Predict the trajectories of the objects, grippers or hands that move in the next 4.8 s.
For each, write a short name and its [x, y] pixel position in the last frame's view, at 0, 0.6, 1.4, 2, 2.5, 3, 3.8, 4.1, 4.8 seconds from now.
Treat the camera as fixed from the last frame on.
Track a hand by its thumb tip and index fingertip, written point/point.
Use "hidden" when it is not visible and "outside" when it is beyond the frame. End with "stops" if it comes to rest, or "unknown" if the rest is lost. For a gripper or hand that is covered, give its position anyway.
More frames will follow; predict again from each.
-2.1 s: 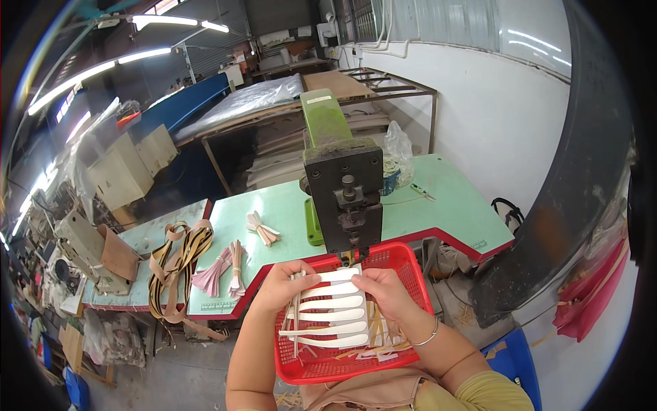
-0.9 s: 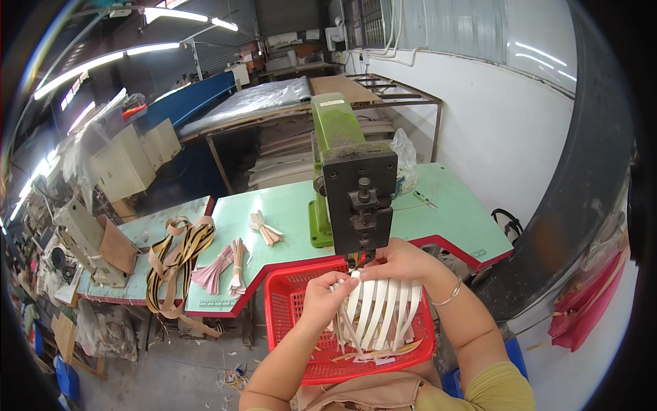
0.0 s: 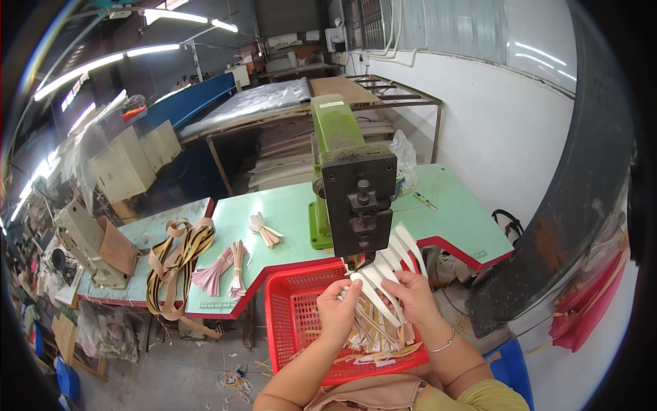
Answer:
sheet of joined white straps: [388, 269] [397, 255] [355, 269] [404, 237] [396, 273] [383, 292] [348, 300] [338, 303] [347, 311]
bunch of trimmed white straps: [368, 321] [370, 323] [362, 319] [355, 321] [365, 333] [357, 326] [295, 314] [298, 317] [307, 341]
left hand: [357, 282]/[358, 284] [361, 282]/[361, 287] [343, 281]/[345, 288] [336, 294]/[330, 295] [365, 301]/[362, 298] [368, 312]/[365, 305] [339, 278]/[332, 277] [327, 280]/[322, 279] [324, 299]/[321, 301]
right hand: [386, 282]/[382, 281] [387, 267]/[388, 266] [369, 263]/[356, 251] [378, 260]/[374, 256] [385, 296]/[379, 285] [395, 287]/[397, 275] [377, 280]/[369, 282] [365, 282]/[357, 285] [358, 281]/[356, 286]

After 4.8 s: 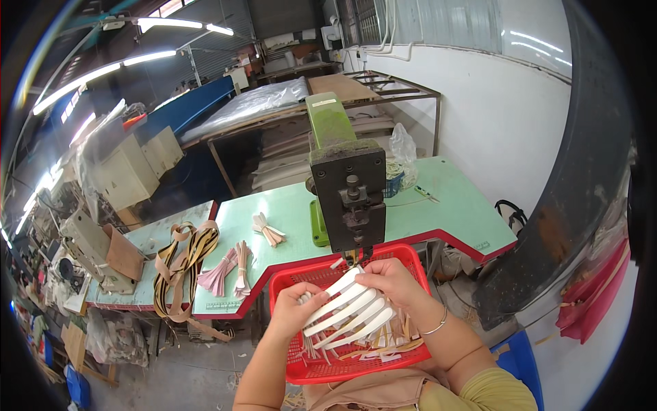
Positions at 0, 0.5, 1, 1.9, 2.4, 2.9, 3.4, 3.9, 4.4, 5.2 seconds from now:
sheet of joined white straps: [349, 306] [374, 302] [388, 298] [388, 272] [388, 264] [390, 258] [382, 261] [343, 262] [392, 265] [358, 292]
bunch of trimmed white straps: [310, 337] [331, 345] [350, 322] [373, 321] [374, 318] [375, 315] [373, 314] [367, 312] [370, 326] [320, 319]
left hand: [326, 296]/[323, 297] [344, 307]/[343, 308] [357, 283]/[358, 284] [360, 277]/[363, 277] [360, 278]/[363, 278] [363, 276]/[366, 279] [357, 276]/[358, 281] [341, 278]/[343, 284] [375, 287]/[375, 284] [346, 273]/[343, 274]
right hand: [359, 277]/[357, 282] [365, 276]/[370, 279] [364, 271]/[360, 263] [393, 287]/[391, 272] [394, 275]/[392, 270] [389, 254]/[390, 250] [378, 251]/[373, 241] [356, 244]/[346, 231] [390, 273]/[392, 262] [377, 272]/[372, 274]

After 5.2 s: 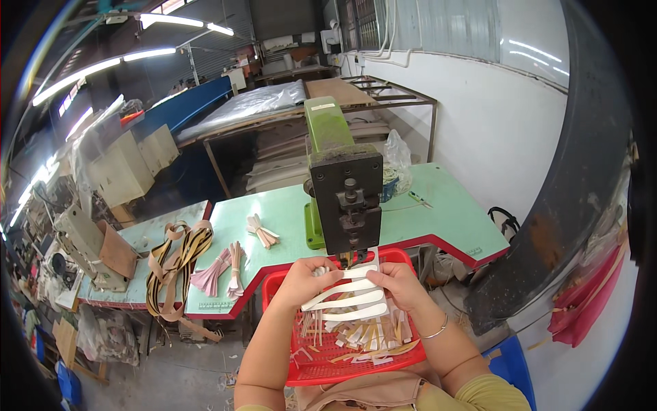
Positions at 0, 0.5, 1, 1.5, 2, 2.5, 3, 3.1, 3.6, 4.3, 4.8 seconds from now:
sheet of joined white straps: [351, 294] [341, 296] [334, 300] [356, 304] [376, 301] [376, 283] [380, 272] [380, 272] [383, 272] [379, 263] [381, 263]
bunch of trimmed white straps: [313, 321] [306, 319] [303, 328] [326, 344] [343, 322] [360, 325] [362, 319] stops
left hand: [340, 275]/[337, 276] [326, 276]/[325, 276] [315, 282]/[313, 284] [329, 303]/[328, 305] [353, 283]/[354, 283] [355, 278]/[358, 283] stops
right hand: [370, 275]/[366, 277] [363, 278]/[354, 279] [351, 280]/[345, 284] [356, 276]/[355, 281] [358, 273]/[350, 261] [375, 304]/[373, 290] [385, 285]/[382, 283] [384, 285]/[381, 283] [388, 277]/[386, 274] [383, 260]/[381, 258] [383, 261]/[381, 258]

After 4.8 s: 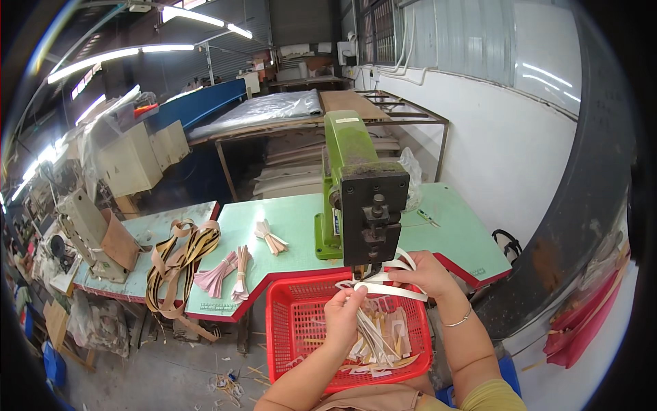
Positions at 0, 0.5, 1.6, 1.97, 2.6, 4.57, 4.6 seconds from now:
sheet of joined white straps: [390, 276] [368, 278] [387, 289] [382, 295] [357, 300] [371, 314] [371, 313]
bunch of trimmed white straps: [370, 331] [365, 329] [365, 341] [335, 345] [315, 322] [341, 334] [341, 334]
left hand: [362, 288]/[362, 296] [353, 289]/[354, 294] [375, 303]/[374, 303] [364, 308]/[359, 306] [337, 286]/[335, 285] [359, 291]/[359, 293] [359, 292]/[359, 293]
right hand: [392, 275]/[390, 272] [380, 269]/[375, 264] [394, 295]/[396, 286] [385, 284]/[381, 284] [380, 290]/[372, 290] [368, 286]/[375, 284] [370, 284]/[373, 282]

